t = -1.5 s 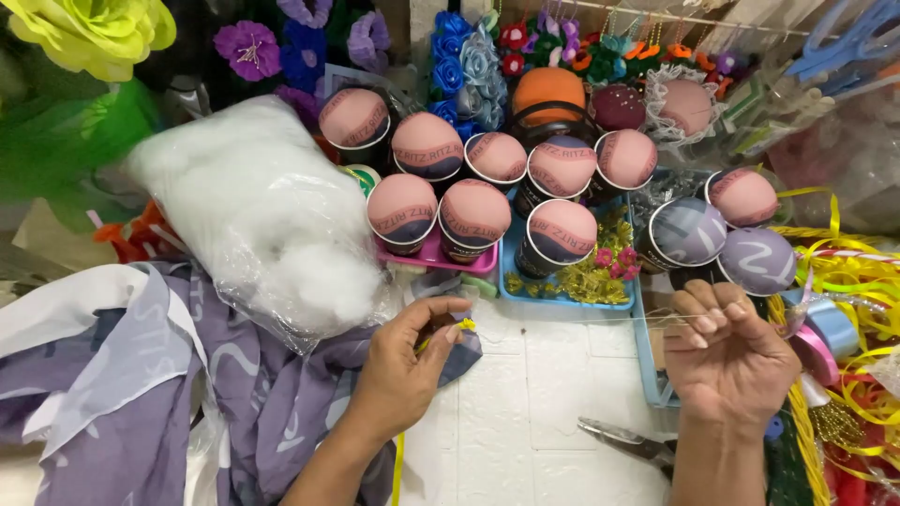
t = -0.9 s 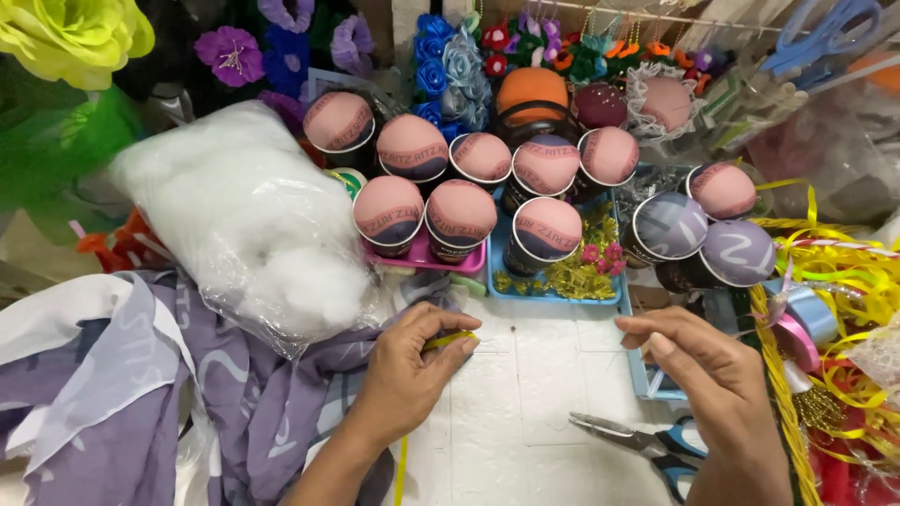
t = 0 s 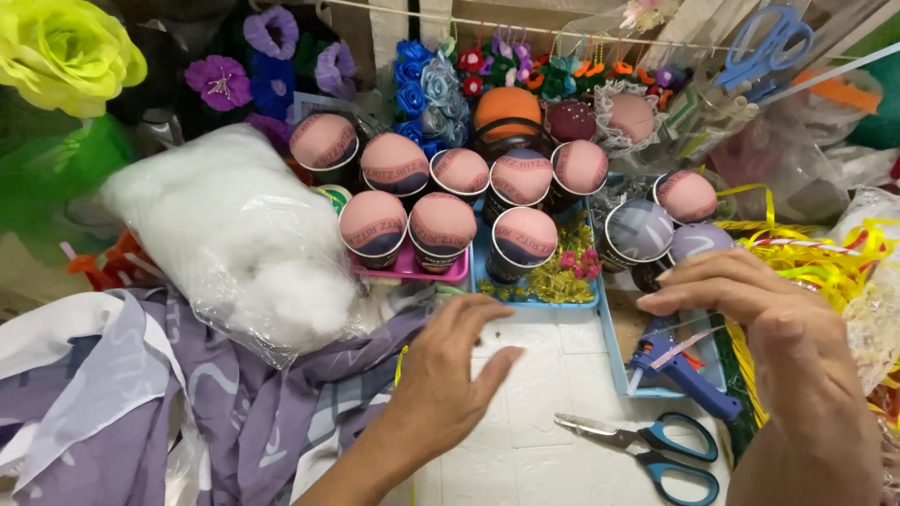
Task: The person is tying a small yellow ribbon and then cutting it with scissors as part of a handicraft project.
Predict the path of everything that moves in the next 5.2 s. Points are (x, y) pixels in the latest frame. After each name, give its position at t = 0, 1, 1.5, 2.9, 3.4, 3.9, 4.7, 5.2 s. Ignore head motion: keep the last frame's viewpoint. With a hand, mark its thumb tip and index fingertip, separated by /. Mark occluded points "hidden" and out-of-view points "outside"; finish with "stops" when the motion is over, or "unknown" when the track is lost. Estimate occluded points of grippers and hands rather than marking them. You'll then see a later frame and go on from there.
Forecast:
thin yellow ribbon: (401, 363) (401, 363) (401, 363) (439, 377) (434, 382) (434, 363) (448, 411) (450, 415)
sewing needle with thread: hidden (639, 300) hidden hidden hidden hidden (518, 320) (503, 345)
left hand: (518, 348)/(511, 311) (573, 300)/(585, 261) (567, 399)/(565, 303) (462, 324)/(468, 325) (445, 342)/(458, 339) (470, 309)/(482, 301) (475, 360)/(503, 365) (478, 369)/(500, 383)
right hand: (780, 300)/(654, 305) (698, 271)/(662, 275) outside unknown

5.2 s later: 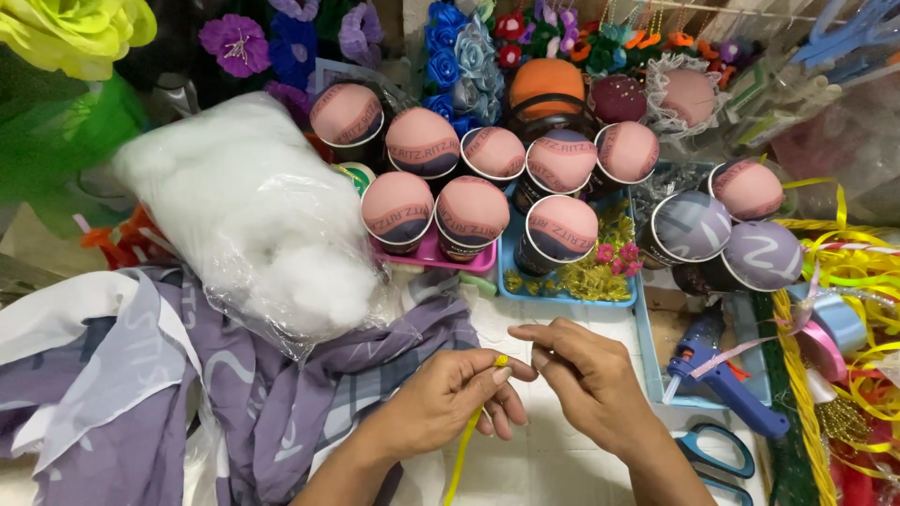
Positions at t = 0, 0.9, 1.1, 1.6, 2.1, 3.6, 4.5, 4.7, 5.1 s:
thin yellow ribbon: (474, 416) (504, 366) (497, 390) (498, 398) (506, 359) (513, 358) (485, 391) (479, 399) (513, 357)
sewing needle with thread: (536, 347) (520, 329) (520, 330) hidden hidden hidden hidden hidden hidden
left hand: (507, 371)/(529, 386) (508, 383)/(517, 371) (507, 371)/(513, 371) (503, 370)/(500, 381) (504, 370)/(502, 370) (519, 372)/(511, 370) (504, 362)/(504, 367) stops
right hand: (545, 353)/(512, 331) (523, 355)/(528, 368) (524, 353)/(527, 367) (514, 357)/(512, 365) (522, 351)/(525, 362) (524, 350)/(521, 358) (526, 350)/(524, 361) (522, 354)/(517, 361) (526, 352)/(514, 351)

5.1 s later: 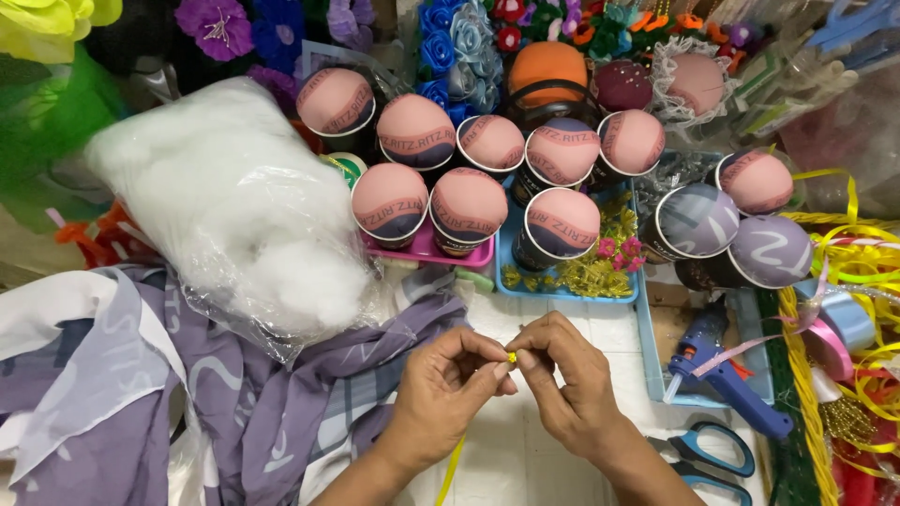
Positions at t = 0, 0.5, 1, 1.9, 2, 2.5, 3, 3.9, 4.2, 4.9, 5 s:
thin yellow ribbon: (510, 358) (505, 350) (479, 383) (507, 346) (507, 349) (509, 350) (504, 345) (479, 405) (478, 400) stops
sewing needle with thread: hidden hidden (516, 347) (501, 352) (501, 355) (521, 365) (514, 354) (523, 343) (519, 339) (511, 342) hidden
left hand: (506, 366)/(501, 361) (498, 361)/(495, 356) (488, 349)/(495, 336) (496, 355)/(497, 325) (495, 356)/(503, 329) (498, 359)/(502, 325) (492, 353)/(495, 321) (506, 362)/(510, 357) (502, 357)/(505, 351) (485, 350)/(498, 342) (487, 353)/(499, 343)
right hand: (525, 352)/(512, 350) (526, 347)/(509, 342) (524, 347)/(529, 358) (514, 345)/(514, 355) (516, 346)/(515, 358) (521, 341)/(521, 356) (515, 349)/(507, 358) (549, 349)/(551, 361) (549, 337)/(552, 345) (527, 340)/(510, 327) (511, 349)/(498, 349)

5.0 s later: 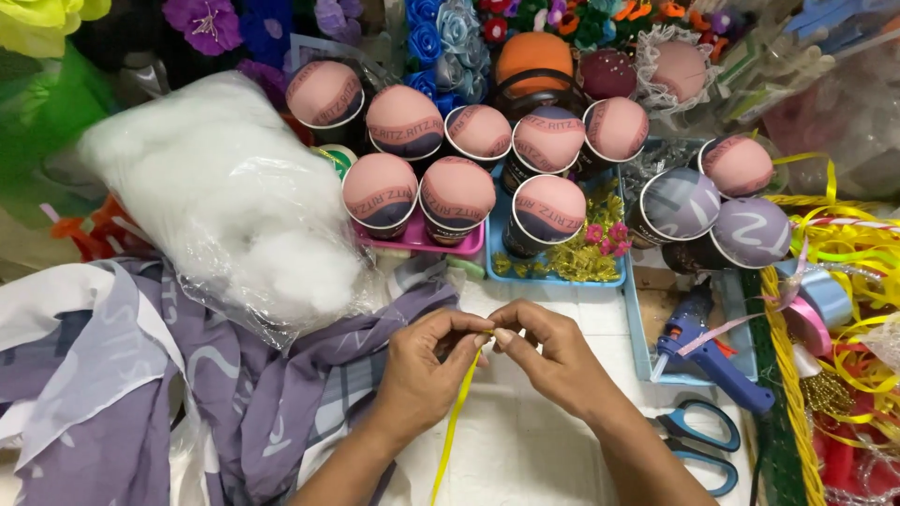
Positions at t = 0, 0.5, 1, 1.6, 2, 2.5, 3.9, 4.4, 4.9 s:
thin yellow ribbon: (468, 377) (476, 374) (479, 375) (475, 375) (486, 333) (481, 370) stops
left hand: (477, 336)/(490, 326) (486, 341)/(479, 315) (479, 334)/(473, 304) (472, 334)/(472, 307) (482, 343)/(473, 305) (486, 345)/(479, 310) (480, 338)/(473, 304) stops

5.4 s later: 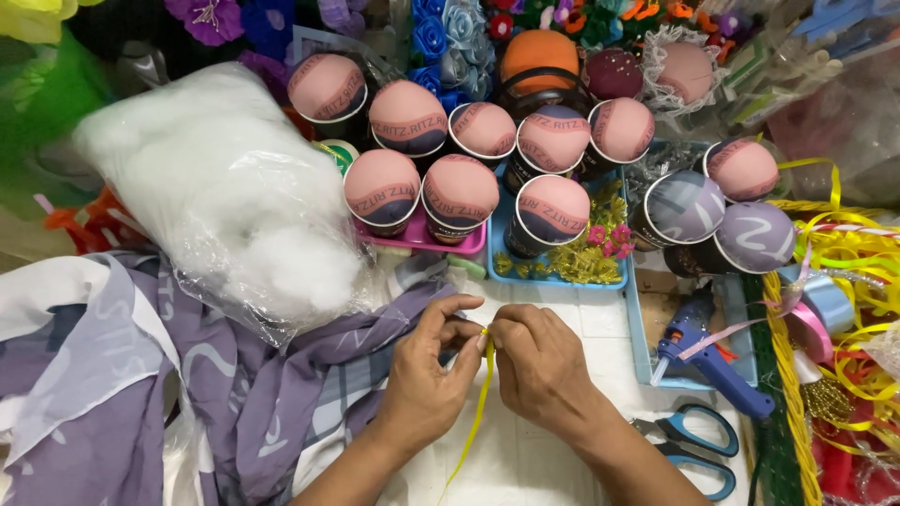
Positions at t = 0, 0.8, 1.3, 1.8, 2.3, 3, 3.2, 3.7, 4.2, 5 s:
thin yellow ribbon: (489, 368) (481, 364) (484, 367) (491, 334) (480, 361) (488, 332) (486, 364) (476, 363) (480, 364) (486, 334)
left hand: (480, 340)/(480, 303) (478, 332)/(475, 300) (486, 340)/(483, 304) (483, 346)/(482, 306) (477, 336)/(475, 303) (482, 342)/(474, 301) (482, 342)/(473, 301) (476, 330)/(463, 293) (477, 335)/(474, 302) (480, 341)/(471, 302)

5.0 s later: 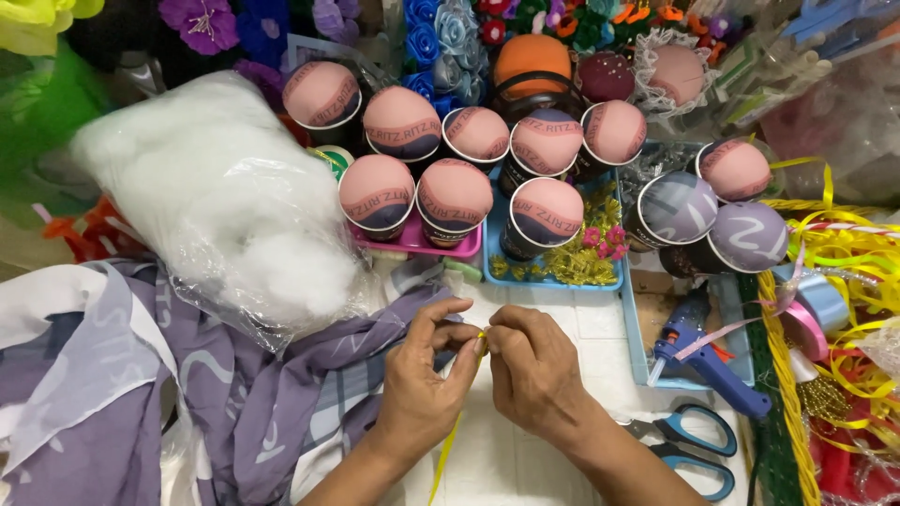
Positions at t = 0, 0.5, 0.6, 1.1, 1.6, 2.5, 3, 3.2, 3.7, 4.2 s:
thin yellow ribbon: (481, 336) (469, 367) (469, 367) (476, 335) (479, 340) (429, 477) (475, 334) (471, 330) (479, 333) (494, 338)
left hand: (476, 343)/(466, 304) (472, 338)/(456, 298) (473, 337)/(457, 298) (470, 341)/(470, 312) (471, 343)/(478, 320) (484, 348)/(493, 317) (467, 339)/(463, 299) (465, 336)/(454, 295) (468, 341)/(457, 294) (475, 344)/(467, 303)
right hand: (501, 335)/(496, 338) (503, 338)/(485, 329) (503, 338)/(485, 326) (497, 339)/(488, 327) (494, 339)/(488, 339) (491, 339)/(491, 342) (497, 331)/(492, 334) (498, 329)/(489, 321) (499, 327)/(481, 311) (489, 342)/(490, 343)

